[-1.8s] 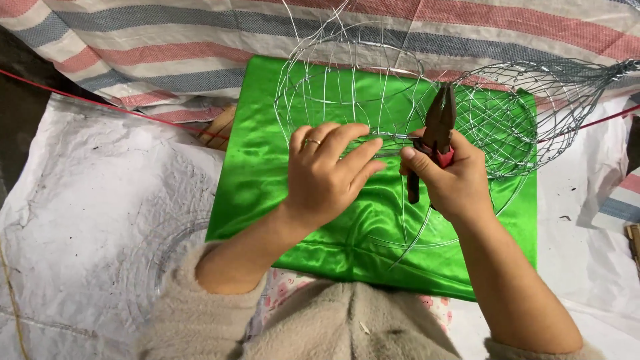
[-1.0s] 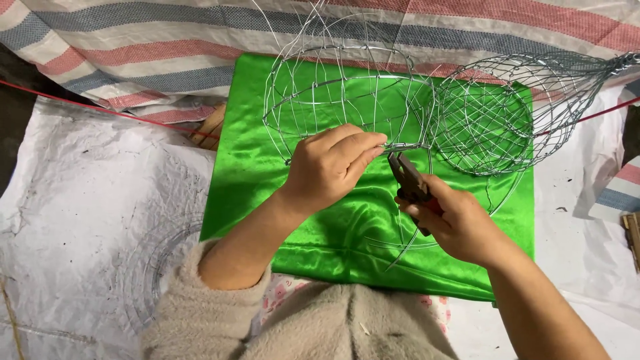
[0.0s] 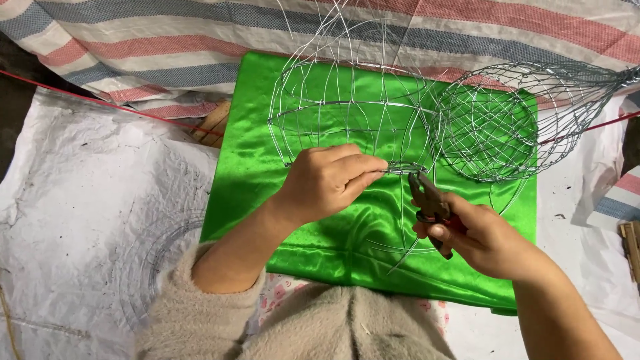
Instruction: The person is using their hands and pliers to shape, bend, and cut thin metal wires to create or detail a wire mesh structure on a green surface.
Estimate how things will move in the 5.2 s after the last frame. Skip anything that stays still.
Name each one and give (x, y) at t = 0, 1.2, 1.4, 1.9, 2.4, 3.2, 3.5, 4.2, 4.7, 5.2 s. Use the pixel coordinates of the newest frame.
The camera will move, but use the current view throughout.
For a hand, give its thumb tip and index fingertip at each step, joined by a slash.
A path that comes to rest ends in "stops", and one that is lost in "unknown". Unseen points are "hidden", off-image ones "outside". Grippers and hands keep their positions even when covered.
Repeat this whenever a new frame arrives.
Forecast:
red and black pliers: (435, 210) (438, 229) (438, 228) (440, 228) (442, 230) (440, 234) (441, 234) (434, 253) (428, 242) (438, 236)
unfinished wire cage frame with loose ends: (352, 110) (368, 129) (368, 129) (365, 136) stops
left hand: (376, 172)/(381, 165) (403, 188)/(410, 187) (406, 190)/(411, 190) (401, 197)/(409, 192) (398, 202)/(406, 197) (395, 194)/(400, 191) (399, 196)/(405, 193) (395, 199)/(400, 196) (392, 197)/(397, 192) (396, 194)/(401, 195)
right hand: (433, 232)/(419, 204) (439, 246)/(430, 233) (440, 243)/(430, 232) (439, 245)/(432, 218) (436, 243)/(429, 222) (436, 251)/(434, 233) (438, 252)/(438, 232) (431, 268)/(426, 273) (421, 261)/(416, 244) (434, 253)/(432, 233)

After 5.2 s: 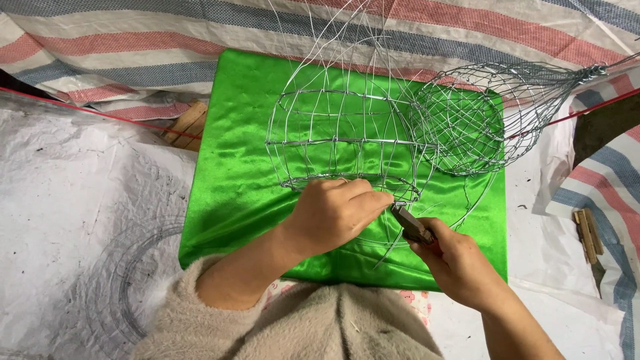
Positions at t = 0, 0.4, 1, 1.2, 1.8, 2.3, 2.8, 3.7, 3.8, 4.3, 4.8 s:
red and black pliers: (418, 233) (419, 238) (418, 247) (416, 247) (411, 275) (403, 275) (445, 232) (403, 244) (403, 244) (408, 248) (408, 253)
unfinished wire cage frame with loose ends: (345, 139) (346, 141) (352, 149) (352, 153) (347, 158) (341, 156) (336, 141) (342, 143) (342, 143) (344, 148) (345, 153)
left hand: (381, 195)/(387, 196) (378, 199)/(387, 198) (380, 212)/(392, 208) (381, 215)/(391, 210) (372, 222)/(381, 218) (372, 218)/(375, 215) (363, 205)/(365, 201) (367, 200)/(372, 195) (368, 200)/(374, 197) (369, 204)/(374, 202) (371, 214)/(375, 215)
right hand: (415, 249)/(412, 231) (418, 258)/(414, 244) (415, 262)/(412, 258) (414, 265)/(415, 259) (408, 285)/(400, 288) (403, 286)/(384, 284) (442, 241)/(447, 226) (402, 260)/(390, 247) (403, 259)/(390, 248) (406, 261)/(396, 258) (406, 267)/(408, 270)

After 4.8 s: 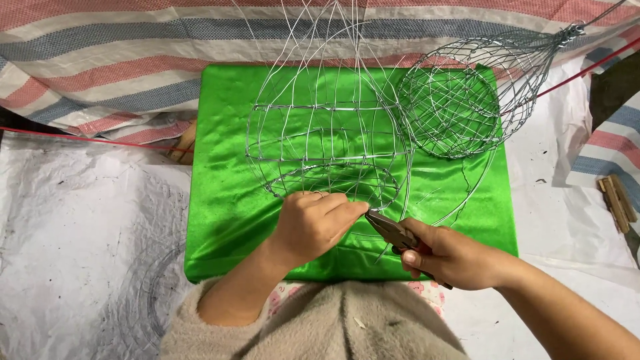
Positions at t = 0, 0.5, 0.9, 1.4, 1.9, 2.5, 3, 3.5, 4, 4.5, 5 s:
red and black pliers: (406, 241) (406, 259) (396, 266) (385, 271) (457, 218) (408, 229) (385, 199) (398, 203) (396, 203) (403, 205) (399, 226)
unfinished wire cage frame with loose ends: (325, 148) (328, 154) (324, 151) (320, 149) (313, 142) (315, 137) (325, 142) (316, 149) (308, 152) (313, 154) (308, 156)
left hand: (358, 205)/(363, 206) (359, 216)/(363, 214) (355, 212)/(361, 210) (351, 204)/(356, 202) (346, 198)/(345, 197) (342, 202)/(347, 190) (344, 179)/(357, 170) (363, 207)/(344, 191) (372, 202)/(346, 200) (367, 195)/(351, 212) (356, 194)/(343, 220)
right hand: (406, 255)/(408, 257) (403, 267)/(401, 269) (404, 265)/(387, 267) (399, 264)/(374, 266) (456, 230)/(459, 216) (399, 239)/(391, 205) (361, 211)/(361, 193) (366, 211)/(366, 194) (371, 209)/(371, 190) (375, 211)/(372, 196) (378, 232)/(369, 212)

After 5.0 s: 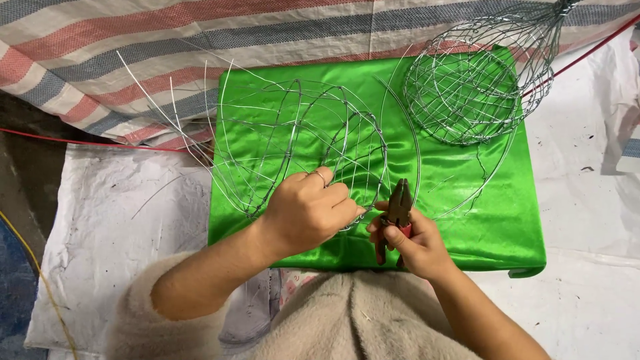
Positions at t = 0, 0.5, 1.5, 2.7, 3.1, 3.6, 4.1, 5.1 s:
red and black pliers: (396, 220) (449, 211) (474, 219) stops
unfinished wire cage frame with loose ends: (298, 155) (283, 158) (261, 155) (260, 159) (261, 160) (258, 157) (266, 154) (262, 149)
left hand: (347, 190)/(336, 215) (331, 200)/(313, 210) (311, 196)/(303, 200) (288, 186)/(302, 192) (308, 197)/(305, 198) (311, 199)/(303, 198) (313, 199)/(320, 184) (318, 199)/(306, 190)
right hand: (388, 228)/(378, 208) (444, 225)/(447, 197) (340, 193)/(334, 187) (332, 197)/(335, 193) (338, 194)/(340, 191) (335, 198)/(336, 192) (343, 193)/(345, 185) (338, 190)/(345, 181)

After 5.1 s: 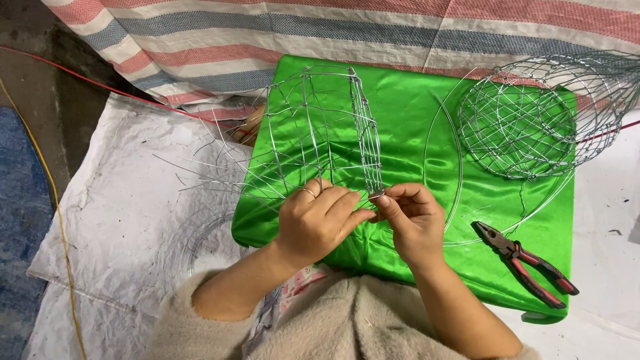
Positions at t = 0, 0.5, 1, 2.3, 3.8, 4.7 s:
red and black pliers: (519, 256) (519, 256) (519, 256) (509, 263) (394, 241) (402, 250)
unfinished wire cage frame with loose ends: (316, 143) (329, 138) (335, 139) (300, 161) stops
left hand: (368, 204)/(356, 193) (365, 194)/(362, 178) (371, 194)/(357, 179) (350, 184)/(354, 164) (347, 186)/(352, 176) (354, 198)/(360, 186)
right hand: (380, 198)/(388, 191) (390, 196)/(397, 184) (394, 191)/(397, 178) (501, 283)/(482, 278) (396, 255)/(368, 236) (409, 268)/(381, 253)

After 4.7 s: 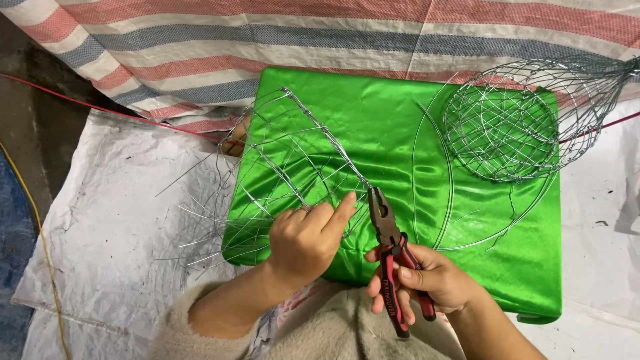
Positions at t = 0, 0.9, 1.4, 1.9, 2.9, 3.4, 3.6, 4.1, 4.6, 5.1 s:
red and black pliers: (393, 255) (418, 260) (446, 242) (415, 222) (475, 248) (469, 246) (471, 246) (477, 252) (474, 267) (481, 284)
unfinished wire cage frame with loose ends: (288, 175) (294, 164) (327, 169) (330, 167) (347, 178) (347, 180) (346, 181) (348, 181) (346, 182) (348, 195)
left hand: (343, 205)/(349, 192) (347, 203)/(348, 193) (348, 192)/(366, 205) (365, 241)/(380, 194) (384, 220)/(389, 215) (383, 221)/(394, 216) (384, 222)/(392, 216) (390, 217)/(393, 215) (400, 214)/(387, 225) (406, 243)/(389, 255)
right hand: (400, 271)/(372, 258) (418, 280)/(397, 261) (438, 255)/(427, 213) (413, 234)/(405, 211) (508, 241)/(475, 208) (498, 224)/(469, 206) (504, 228)/(474, 205) (521, 245)/(486, 212) (500, 270)/(492, 233) (505, 298)/(515, 298)

